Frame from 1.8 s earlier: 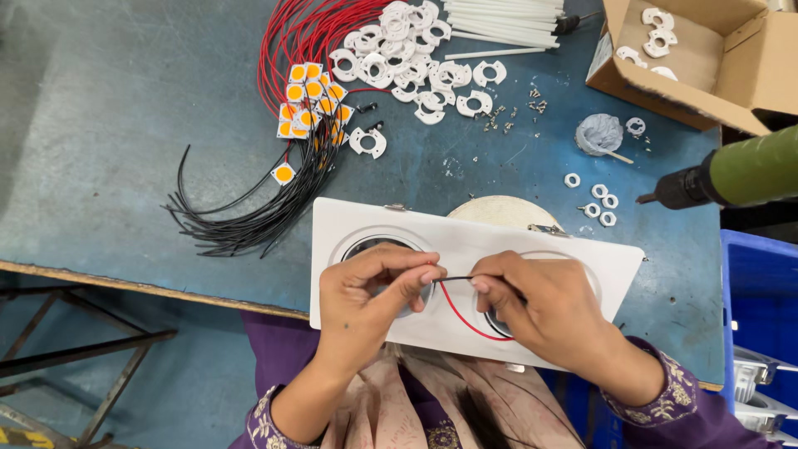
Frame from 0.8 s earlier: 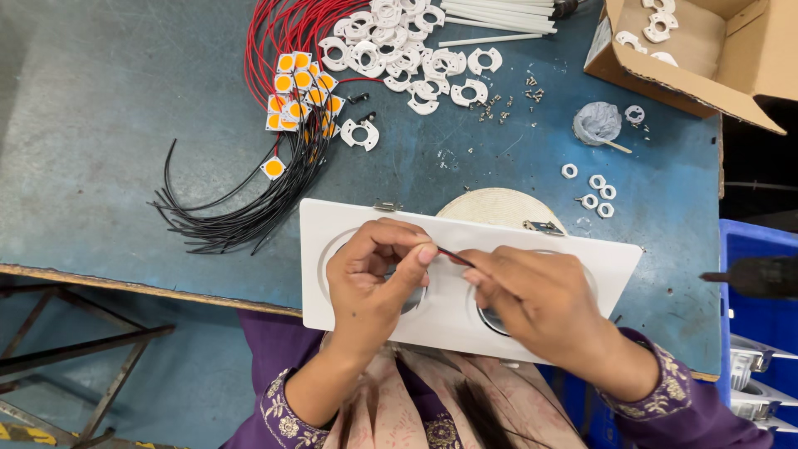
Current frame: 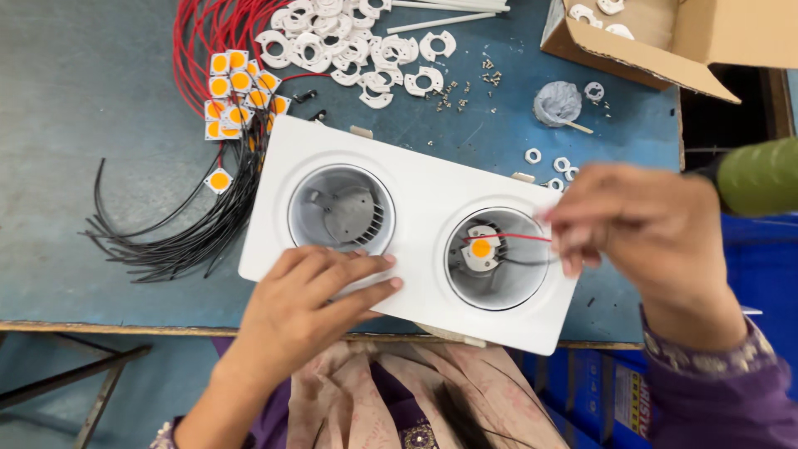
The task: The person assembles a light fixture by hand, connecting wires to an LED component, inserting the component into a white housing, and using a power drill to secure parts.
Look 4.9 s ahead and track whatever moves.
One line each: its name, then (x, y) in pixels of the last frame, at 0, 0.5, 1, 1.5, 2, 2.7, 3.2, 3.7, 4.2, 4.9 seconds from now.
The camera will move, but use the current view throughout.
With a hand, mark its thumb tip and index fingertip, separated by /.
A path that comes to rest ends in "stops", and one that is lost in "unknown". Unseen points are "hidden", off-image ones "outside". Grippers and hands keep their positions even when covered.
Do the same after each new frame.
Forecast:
LED module with red and black wires: (484, 248) (481, 246) (480, 245) (481, 243) (484, 231) (482, 235) (475, 243) (474, 245) (469, 247) (471, 256)
left hand: (375, 309)/(393, 278) (362, 312)/(390, 276) (361, 310)/(389, 272) (365, 311)/(391, 270) (366, 309)/(393, 270) stops
right hand: (575, 211)/(549, 210) (512, 290)/(498, 266) (505, 289)/(488, 264) (492, 291)/(468, 266) (503, 275)/(465, 262) (511, 280)/(465, 271) (516, 273)/(473, 258) (502, 276)/(473, 255) (506, 285)/(480, 266) (495, 265)/(475, 253)

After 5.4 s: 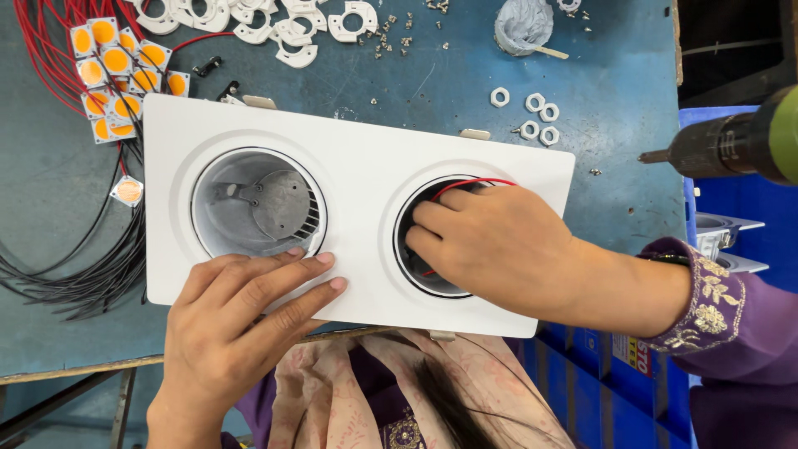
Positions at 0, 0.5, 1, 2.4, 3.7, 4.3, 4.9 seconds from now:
white double-socket light housing: (359, 218) (358, 212) (362, 209) (357, 214) (389, 139) (374, 172) (369, 176)
LED module with red and black wires: (456, 187) (442, 220) (445, 219) (440, 221) (469, 156) (464, 185) (451, 206)
left hand: (306, 316)/(334, 274) (311, 318)/(331, 272) (304, 311)/(333, 268) (316, 317)/(332, 273) (363, 302)/(331, 305) (390, 239)/(381, 226) (216, 349)/(208, 352)
right hand: (443, 252)/(439, 244) (492, 297)/(449, 271) (500, 249)/(481, 241) (466, 239)/(457, 222) (472, 197)/(457, 192) (455, 179)/(445, 104) (444, 180)/(469, 94)

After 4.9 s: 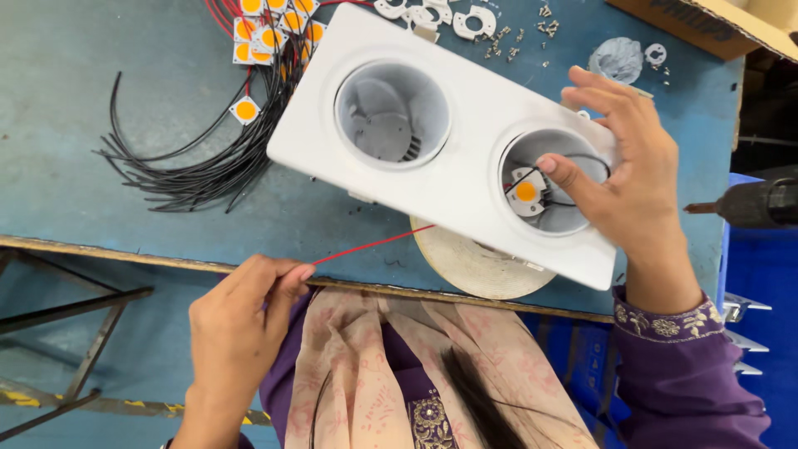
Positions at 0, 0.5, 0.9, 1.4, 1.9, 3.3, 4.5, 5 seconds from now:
white double-socket light housing: (469, 150) (465, 150) (464, 152) (457, 152) (452, 151) (464, 131) stops
LED module with red and black wires: (526, 192) (523, 197) (520, 197) (507, 207) (499, 224) (525, 198) stops
white insulating sleeve tube: hidden hidden hidden hidden hidden outside outside (155, 135)
left hand: (301, 269)/(293, 271) (391, 274)/(379, 268) (451, 236)/(453, 240) (307, 276)/(305, 274) (336, 325)/(338, 311) outside (347, 87)/(336, 49) (234, 209)/(245, 192)
right hand: (533, 162)/(572, 96) (539, 163)/(545, 127) (544, 163)/(548, 113) (551, 149)/(554, 118) (547, 152)/(551, 124) (544, 315)/(553, 294) (445, 354)/(421, 356) (435, 353)/(413, 363)

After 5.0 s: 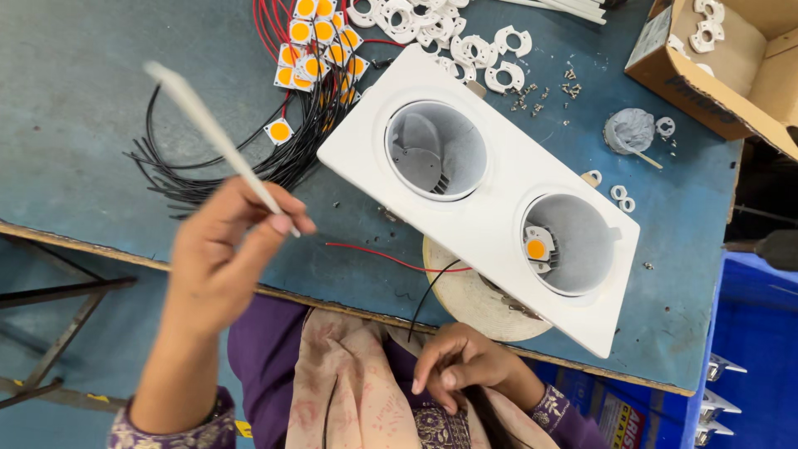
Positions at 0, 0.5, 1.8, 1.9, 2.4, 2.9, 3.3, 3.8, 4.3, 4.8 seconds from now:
LED module with red and black wires: (536, 249) (536, 249) (442, 262) (442, 262) (442, 263) (444, 266) (444, 258) (474, 244) (490, 230) (483, 230)
white insulating sleeve tube: (222, 143) (335, 213) (258, 282) (259, 282) (297, 296) (310, 300) (355, 299) (395, 284) (435, 242) (418, 247)
left hand: (279, 220)/(291, 205) (317, 253)/(340, 251) (253, 289)/(259, 270) (255, 289)/(259, 270) (288, 302)/(298, 287) (299, 308)/(306, 296) (346, 314)/(346, 305) (386, 301)/(372, 300) (425, 254)/(409, 253) (465, 243)/(462, 228)
right hand: (442, 380)/(417, 389) (477, 332)/(483, 278) (406, 274)/(389, 278) (406, 274)/(389, 280) (399, 276)/(387, 273) (400, 279)/(389, 274) (423, 279)/(405, 245) (461, 245)/(429, 241) (490, 307)/(470, 299) (673, 273)/(701, 242)

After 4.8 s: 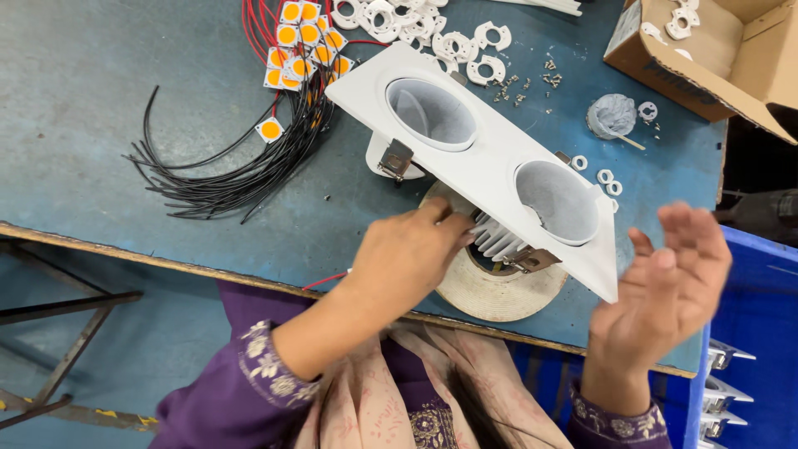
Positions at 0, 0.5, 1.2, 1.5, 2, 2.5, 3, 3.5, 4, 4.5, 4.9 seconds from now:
white double-socket light housing: (490, 162) (482, 175) (473, 179) (472, 182) stops
LED module with red and black wires: (480, 227) (528, 222) (515, 227) (510, 230) (512, 229) (509, 232) (512, 230) (515, 228) stops
white insulating sleeve tube: (418, 247) (370, 254) (359, 258) (355, 259) (359, 261) (363, 263) (480, 244) (485, 240) (484, 241) (490, 238) (492, 236)
left hand: (463, 241)/(460, 226) (476, 244)/(475, 234) (431, 270)/(438, 262) (431, 270)/(435, 244) (418, 276)/(429, 245) (436, 269)/(434, 241) (412, 277)/(421, 246) (428, 261)/(430, 236) (419, 273)/(422, 244) (420, 262)/(424, 244) (434, 259)/(434, 235)
right hand: (669, 260)/(696, 228) (596, 229)/(614, 194) (576, 251)/(590, 233) (567, 260)/(579, 244) (563, 267)/(575, 254) (563, 265)/(575, 253) stops

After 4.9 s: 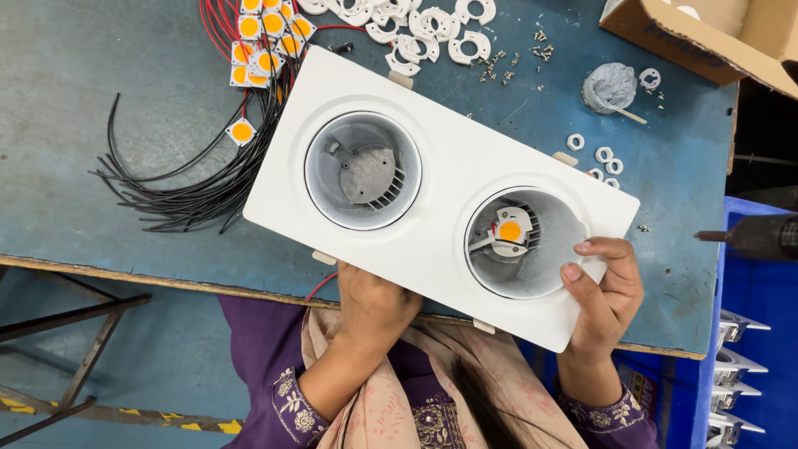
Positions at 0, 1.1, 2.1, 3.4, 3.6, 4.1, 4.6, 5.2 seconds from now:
white double-socket light housing: (441, 203) (439, 194) (425, 210) (431, 203) (431, 202) (434, 201) (435, 200) (428, 204)
white insulating sleeve tube: (481, 243) hidden (349, 289) (343, 285) (343, 284) hidden hidden hidden
left hand: (419, 271)/(416, 246) (497, 338)/(494, 241) (496, 297)/(510, 264) (481, 279)/(490, 267) (485, 281)/(487, 268) (476, 305)/(515, 255) (493, 305)/(508, 268) (463, 281)/(460, 262)
right hand: (568, 269)/(581, 255) (568, 257)/(576, 238) (555, 271)/(564, 253) (562, 268)/(574, 250) (563, 266)/(576, 249) (563, 265)/(577, 246) (561, 266)/(573, 246) (558, 265)/(569, 248)

